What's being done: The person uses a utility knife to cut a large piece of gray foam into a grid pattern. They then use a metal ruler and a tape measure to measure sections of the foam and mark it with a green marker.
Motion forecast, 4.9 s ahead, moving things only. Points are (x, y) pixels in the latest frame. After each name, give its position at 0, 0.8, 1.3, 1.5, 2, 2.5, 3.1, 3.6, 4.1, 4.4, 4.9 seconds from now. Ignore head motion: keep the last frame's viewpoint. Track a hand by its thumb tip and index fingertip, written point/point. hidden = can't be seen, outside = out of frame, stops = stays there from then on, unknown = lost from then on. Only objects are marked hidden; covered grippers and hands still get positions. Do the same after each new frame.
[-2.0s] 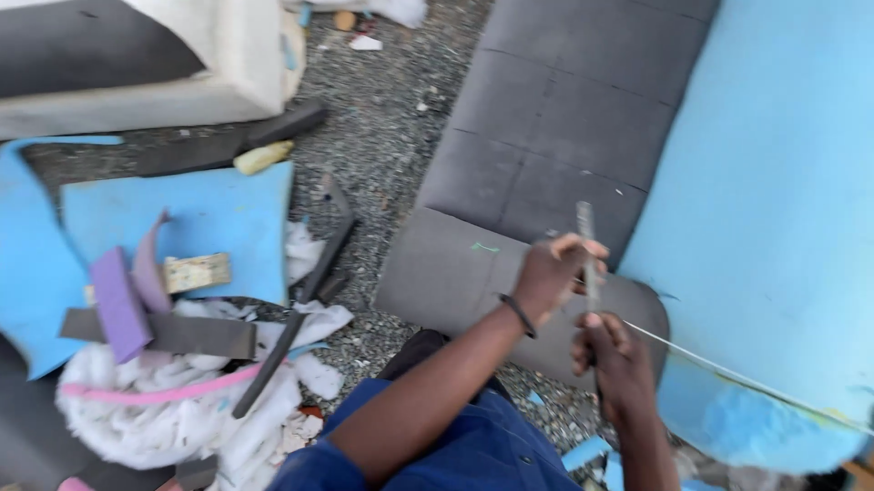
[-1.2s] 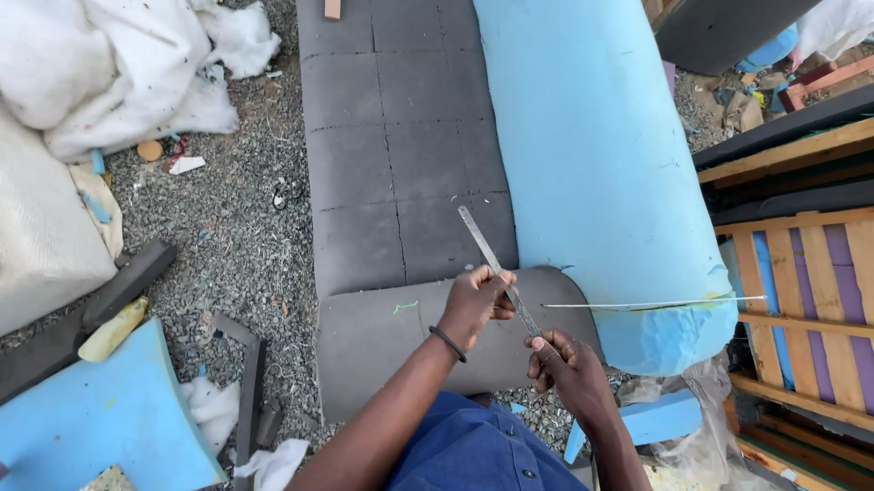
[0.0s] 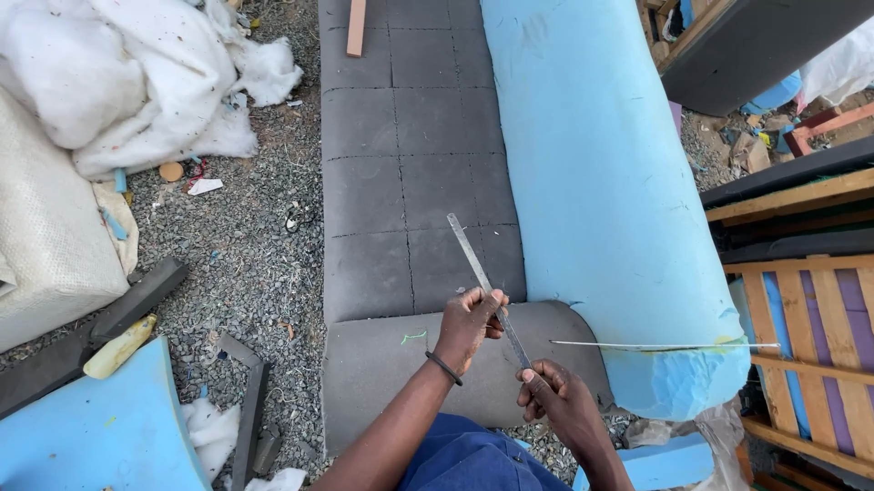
metal hacksaw blade: (490, 295) (487, 292) (457, 282) (467, 297) (480, 305) (509, 331) (531, 310) (544, 294) (501, 260) (491, 249) (488, 250)
left hand: (498, 294)/(506, 303) (486, 283)/(500, 294) (451, 270)/(467, 277) (462, 282)/(478, 294) (488, 294)/(492, 307) (508, 318)/(521, 334) (537, 310)/(513, 329) (516, 294)/(512, 307) (480, 260)/(469, 244) (482, 246)/(477, 227) (481, 248)/(475, 232)
right hand: (525, 369)/(516, 385) (533, 370)/(524, 394) (547, 396)/(548, 432) (542, 390)/(543, 422) (536, 390)/(529, 383) (534, 370)/(533, 347) (535, 326)/(534, 306) (547, 298)/(541, 284) (501, 262)/(499, 245) (493, 260)/(491, 246) (492, 264)/(488, 249)

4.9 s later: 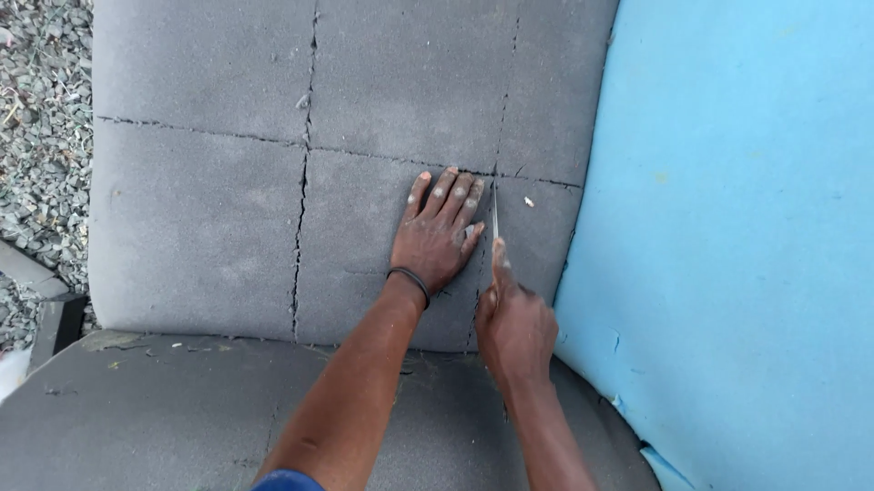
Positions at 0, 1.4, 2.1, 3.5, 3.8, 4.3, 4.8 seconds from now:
metal hacksaw blade: (496, 252) (499, 225) (498, 240) (491, 294) (495, 321) (495, 341) (495, 347)
left hand: (484, 226)/(480, 184) (487, 225)/(488, 180) (472, 287)/(469, 232) (469, 289)/(467, 233) stops
right hand: (494, 292)/(496, 246) (497, 236)/(499, 225) (488, 255)/(491, 228) (481, 300)/(488, 275) (496, 342)/(491, 311) (499, 366)/(492, 324) (497, 367)/(495, 341)

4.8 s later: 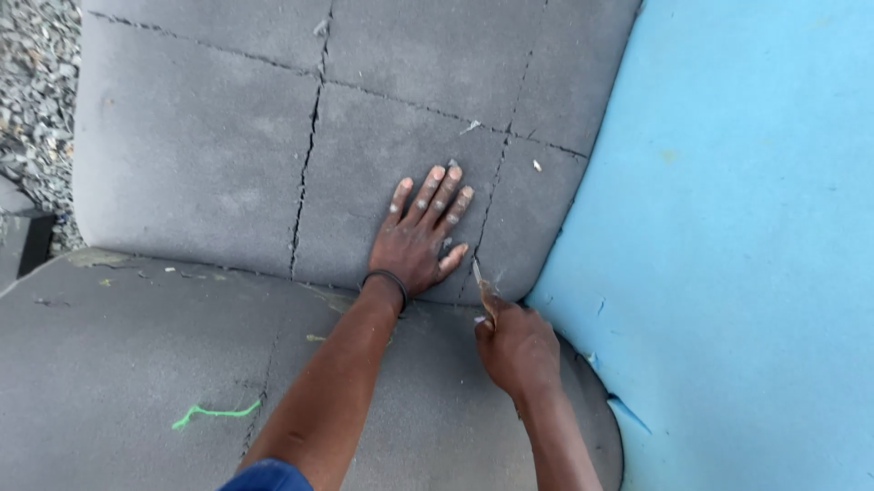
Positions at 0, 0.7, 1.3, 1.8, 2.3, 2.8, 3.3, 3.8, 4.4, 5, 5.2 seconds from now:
metal hacksaw blade: (488, 300) (472, 292) (476, 308) (471, 312) (469, 310) (472, 309) (471, 309) (471, 302) (479, 319) (576, 210) (575, 113)
left hand: (465, 246)/(471, 189) (465, 247)/(471, 191) (468, 247)/(473, 189) (466, 247)/(472, 190) (466, 247)/(470, 191) (466, 247)/(470, 192) (465, 245)/(470, 191) (468, 247)/(472, 191) (468, 248)/(472, 187) (467, 195)/(464, 136) (474, 78)/outside
right hand: (489, 319)/(487, 295) (468, 296)/(467, 277) (471, 314)/(469, 286) (466, 323)/(464, 300) (465, 312)/(467, 298) (464, 316)/(461, 302) (466, 317)/(463, 306) (470, 309)/(470, 303) (482, 332)/(468, 335) (571, 251)/(581, 204) (569, 138)/(578, 97)

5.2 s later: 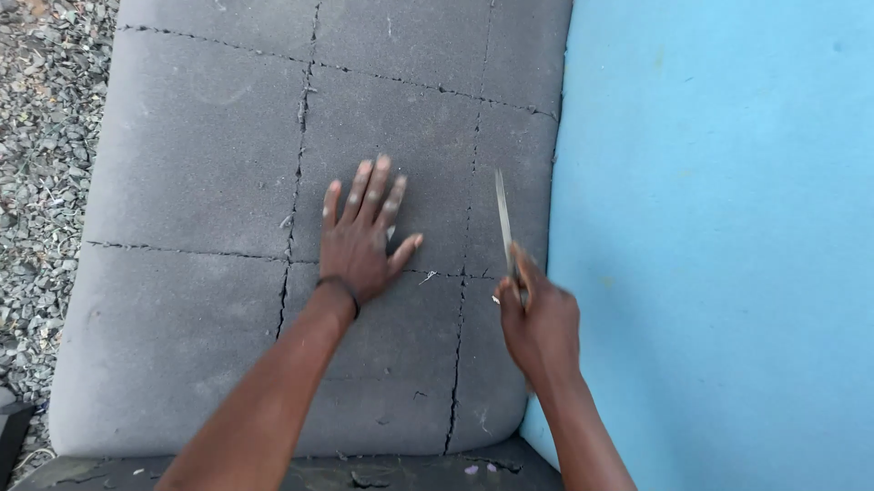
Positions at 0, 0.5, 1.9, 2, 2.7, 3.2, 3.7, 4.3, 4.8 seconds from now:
metal hacksaw blade: (511, 259) (492, 166) (493, 151) (486, 139) (489, 165) (472, 157) (486, 196) (490, 176) (481, 177)
left hand: (422, 236)/(405, 178) (470, 177)/(462, 123) (467, 175)/(460, 120) (468, 175)/(461, 121) (466, 178)/(461, 120) (465, 174)/(460, 119) (441, 279)/(413, 220) stops
right hand: (510, 282)/(511, 245) (487, 199)/(489, 167) (501, 167)/(492, 138) (497, 153)/(482, 130) (493, 176)/(483, 154) (474, 178)/(475, 154) (493, 219)/(493, 194) (496, 190)/(498, 177) (481, 188)/(490, 177)

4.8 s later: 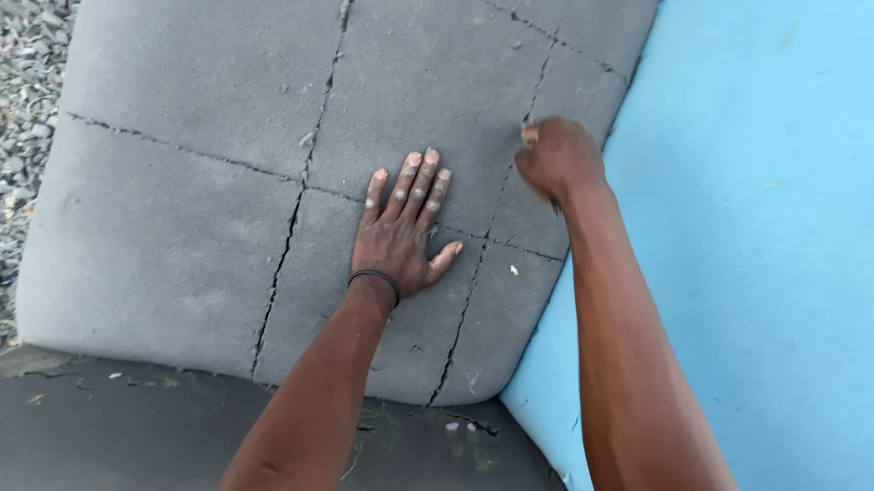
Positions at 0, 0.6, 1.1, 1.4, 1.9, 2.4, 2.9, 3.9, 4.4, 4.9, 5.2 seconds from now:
metal hacksaw blade: (529, 138) (530, 180) (515, 198) (511, 209) (502, 239) (495, 269) (490, 292) (473, 329) (471, 394) (570, 319) (590, 107)
left hand: (463, 244)/(447, 171) (463, 245)/(449, 173) (460, 248)/(445, 174) (461, 246)/(447, 175) (460, 247)/(444, 175) (461, 248)/(445, 176) (460, 249)/(444, 178) (459, 247)/(442, 175) (463, 247)/(448, 175) (448, 113)/(401, 31) (445, 113)/(398, 28)
right hand: (527, 151)/(538, 139) (519, 201)/(523, 183) (502, 223)/(507, 195) (508, 224)/(513, 191) (490, 256)/(497, 220) (498, 299)/(499, 258) (491, 326)/(493, 285) (473, 366)/(474, 317) (451, 426)/(472, 368) (560, 356)/(588, 295) (577, 157)/(596, 119)

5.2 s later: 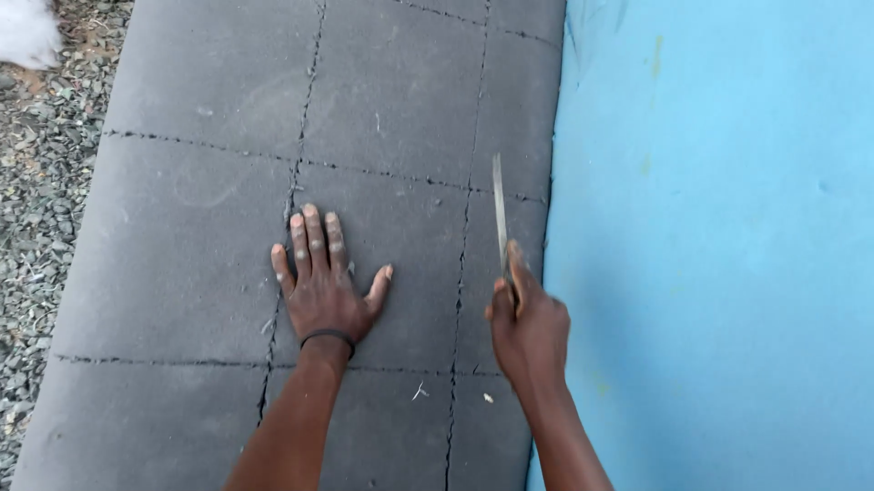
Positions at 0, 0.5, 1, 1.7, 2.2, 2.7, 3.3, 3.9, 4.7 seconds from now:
metal hacksaw blade: (503, 245) (497, 83) (493, 88) (483, 104) (485, 177) (476, 248) (468, 298) outside outside
left hand: (386, 268)/(332, 215) (389, 271)/(336, 218) (393, 271)/(335, 220) (392, 278)/(331, 226) (390, 270)/(332, 220) (388, 265)/(328, 216) (395, 269)/(332, 222) (364, 490)/(320, 422) outside
right hand: (503, 289)/(512, 252) (500, 117)/(501, 88) (496, 115)/(498, 91) (476, 127)/(489, 120) (484, 191)/(481, 183) (476, 270)/(477, 242) (467, 313)/(466, 281) outside outside

